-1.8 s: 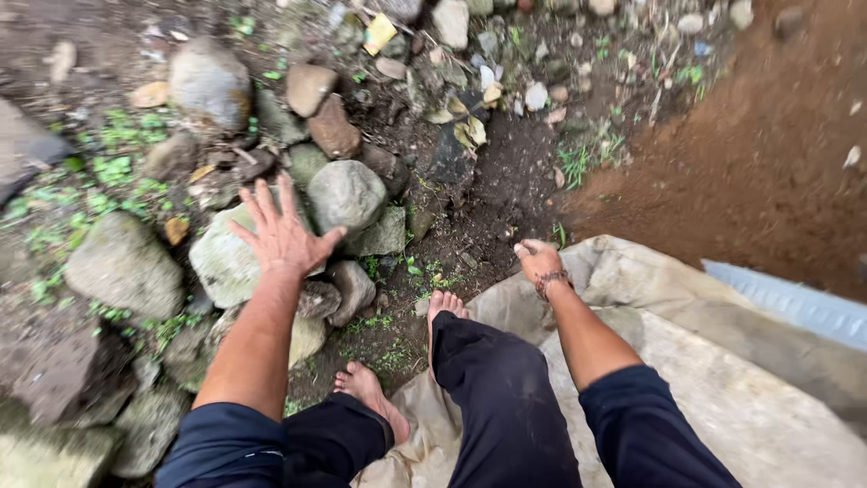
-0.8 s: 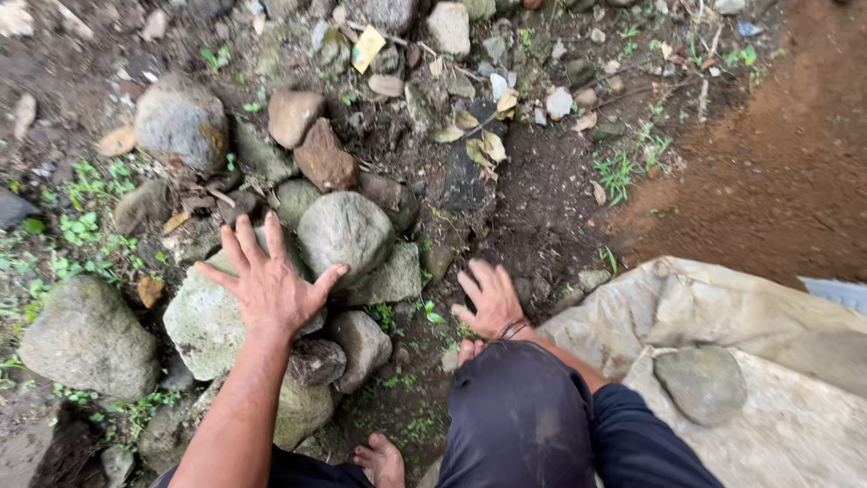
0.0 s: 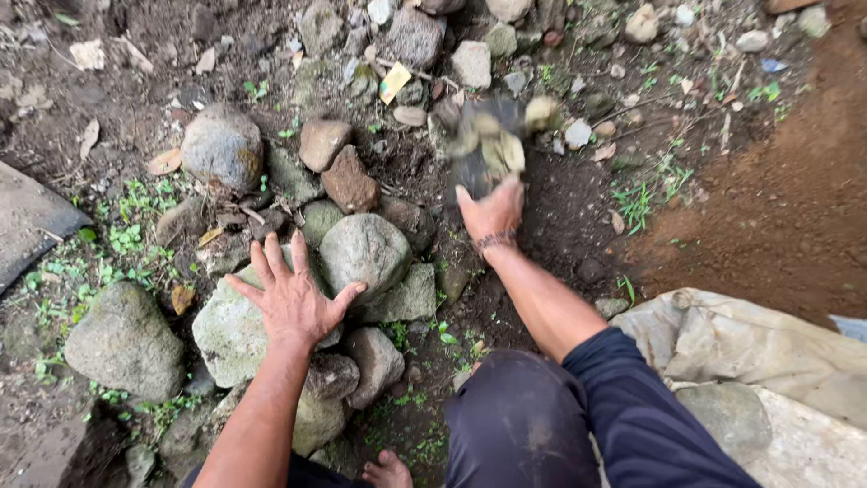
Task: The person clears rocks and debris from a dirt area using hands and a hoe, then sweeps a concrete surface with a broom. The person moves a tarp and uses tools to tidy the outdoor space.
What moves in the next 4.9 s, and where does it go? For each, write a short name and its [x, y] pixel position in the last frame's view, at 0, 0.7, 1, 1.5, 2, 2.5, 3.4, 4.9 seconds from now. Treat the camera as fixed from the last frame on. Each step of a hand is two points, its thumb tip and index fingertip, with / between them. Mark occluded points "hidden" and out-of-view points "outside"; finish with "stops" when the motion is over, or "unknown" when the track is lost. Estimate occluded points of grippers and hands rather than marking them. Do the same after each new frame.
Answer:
dark flat rectangular slab: [488, 149] [403, 129] stops
twig with dry yellowish leaves: [499, 142] [368, 143] stops
left hand: [361, 289]/[294, 234] [363, 284]/[293, 230] [363, 284]/[297, 230] [358, 288]/[293, 232] [358, 287]/[292, 233] [355, 285]/[291, 234] [363, 291]/[296, 239] outside
right hand: [456, 191]/[504, 173] [456, 317]/[467, 301] [467, 392]/[456, 378] [480, 354]/[488, 338] [551, 298]/[579, 286] [489, 298]/[513, 272] [486, 312]/[494, 278] outside/[642, 458]

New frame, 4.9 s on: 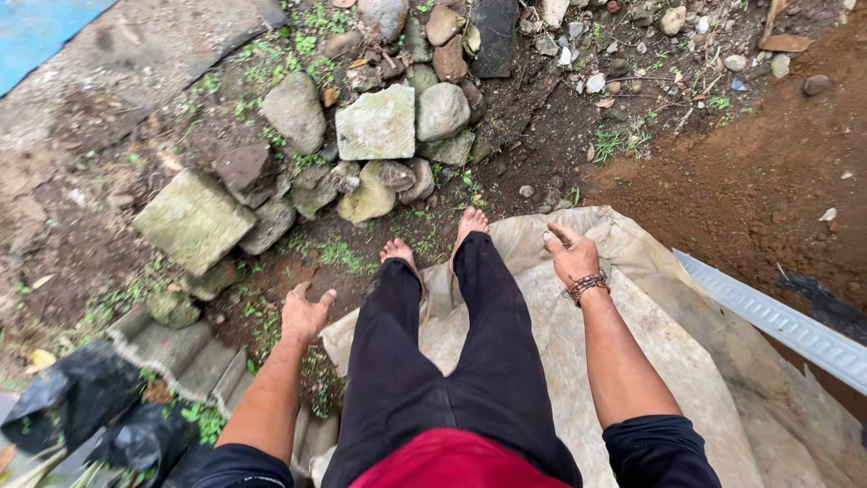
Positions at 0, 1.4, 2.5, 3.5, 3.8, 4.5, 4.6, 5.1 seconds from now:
small wooden-handled hoe: [774, 16] [774, 16] [774, 16] [774, 16] [774, 16] outside outside [603, 49]
left hand: [334, 292]/[305, 280] [389, 332]/[379, 329] [538, 208]/[516, 208] [742, 190]/[715, 197] [703, 146]/[671, 148] [578, 137]/[556, 145] [574, 151]/[551, 160] [566, 182]/[531, 201]
right hand: [549, 237]/[550, 227] [595, 167]/[595, 152] [701, 19]/[691, 7] outside outside outside outside [622, 51]/[618, 32]

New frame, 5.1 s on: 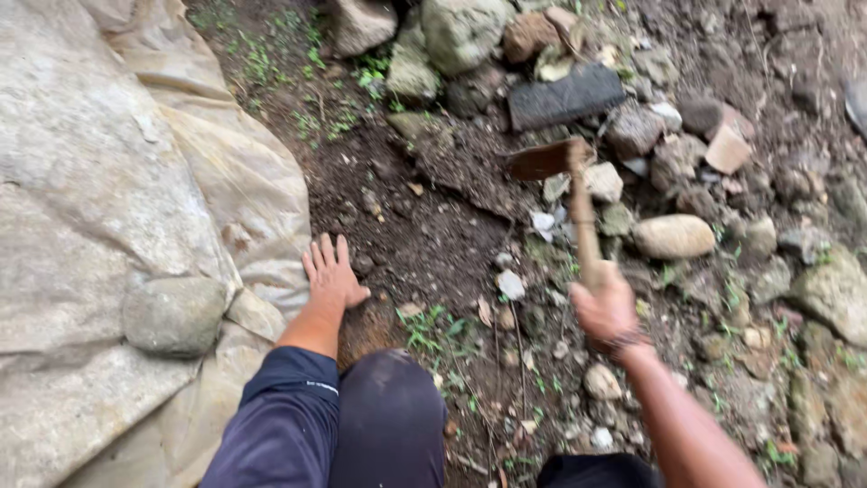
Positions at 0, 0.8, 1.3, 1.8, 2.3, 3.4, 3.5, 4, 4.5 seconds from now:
small wooden-handled hoe: [583, 217] [419, 147] [424, 157] [425, 216] [435, 233] [403, 160] [416, 208] [427, 269] [431, 228]
small dark oblong stone: hidden [377, 164] [377, 164] [357, 173] [354, 190] [354, 190] [354, 190] [354, 190] [359, 168]
round dark brown stone: hidden hidden hidden [399, 195] [400, 208] [400, 208] [400, 208] [392, 235] [385, 221]
right hand: [572, 281]/[593, 269] [415, 207]/[427, 199] [427, 219]/[438, 208] [423, 273]/[436, 256] [433, 297]/[439, 290] [412, 220]/[424, 210] [414, 259]/[427, 247] [427, 325]/[441, 310] [425, 285]/[434, 276]

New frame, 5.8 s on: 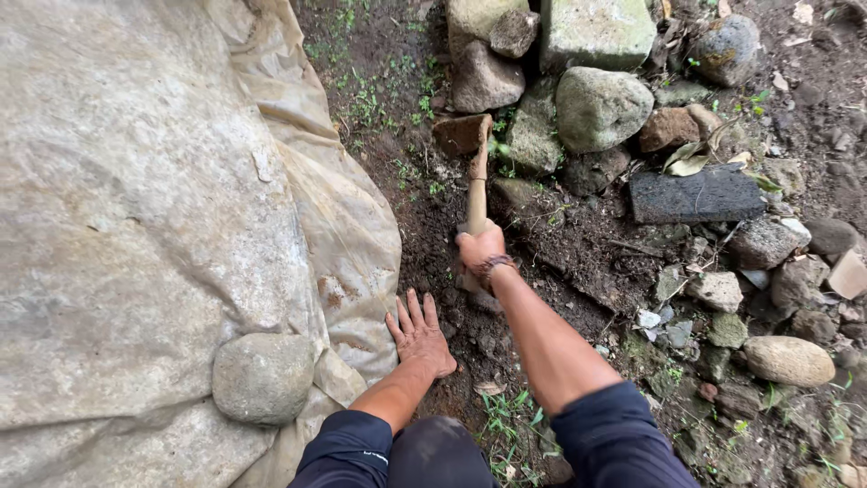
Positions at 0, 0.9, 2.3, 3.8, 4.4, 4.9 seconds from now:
small wooden-handled hoe: [478, 179] [511, 283] [576, 352] [569, 346] [524, 348] [553, 364]
left hand: [454, 367]/[423, 295] [445, 361]/[420, 292] [457, 365]/[462, 324] [477, 366]/[473, 349] [462, 381]/[453, 335] [433, 266]/[425, 223]
right hand: [461, 236]/[464, 229] [512, 348]/[521, 341] [548, 430]/[558, 427] [542, 402]/[548, 399] [527, 419]/[531, 404] [547, 435]/[556, 413]

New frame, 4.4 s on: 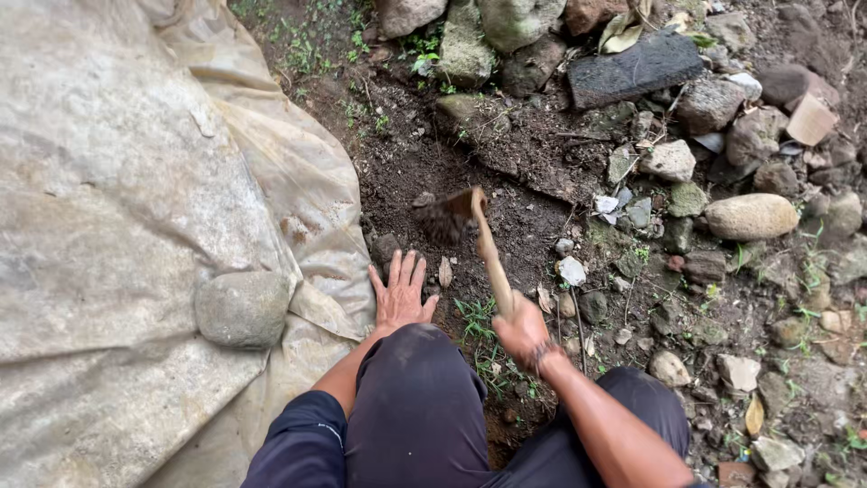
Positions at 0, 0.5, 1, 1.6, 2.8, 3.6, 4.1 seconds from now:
small wooden-handled hoe: [490, 258] [521, 269] [522, 267] [594, 290] outside outside outside
large beige tarp: [156, 237] [156, 237] [156, 237] [156, 237] [156, 237] outside [29, 243]
left hand: [438, 298]/[421, 258] [386, 193]/[371, 153] [345, 180]/[330, 142] [353, 313]/[327, 265] outside [125, 24]/[129, 37] [49, 55]/[31, 57]
right hand: [501, 321]/[505, 307] [523, 332]/[532, 313] [523, 330]/[531, 312] [596, 388]/[607, 381] outside outside outside

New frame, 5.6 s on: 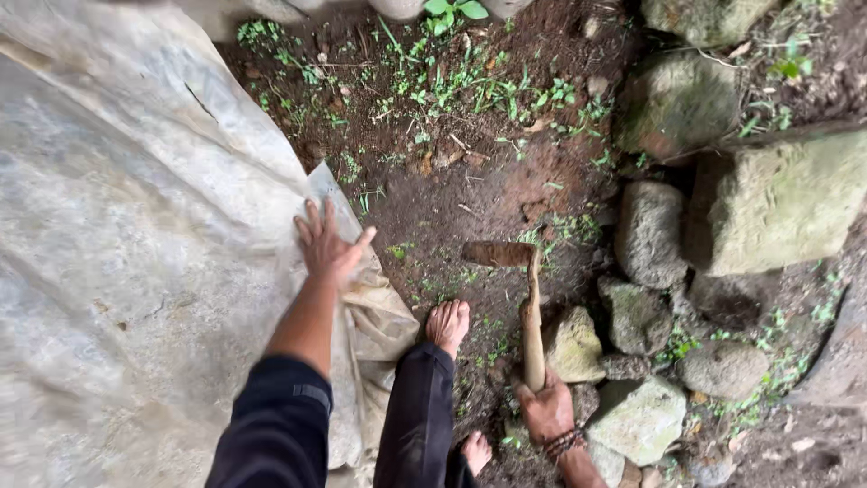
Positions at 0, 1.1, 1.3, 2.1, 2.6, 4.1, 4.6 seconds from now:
small wooden-handled hoe: [531, 320] [511, 277] [504, 281] [524, 321] [615, 373] outside outside
large beige tarp: [156, 264] [130, 262] [121, 304] stops
left hand: [373, 235]/[321, 200] [263, 156]/[220, 114] [313, 217]/[247, 186] [374, 362]/[336, 336] [337, 459]/[311, 441] [509, 480]/[481, 403] outside
right hand: [516, 389]/[536, 372] [506, 340]/[511, 330] [501, 343]/[504, 335] [532, 395]/[544, 381] [615, 477]/[632, 452] outside outside

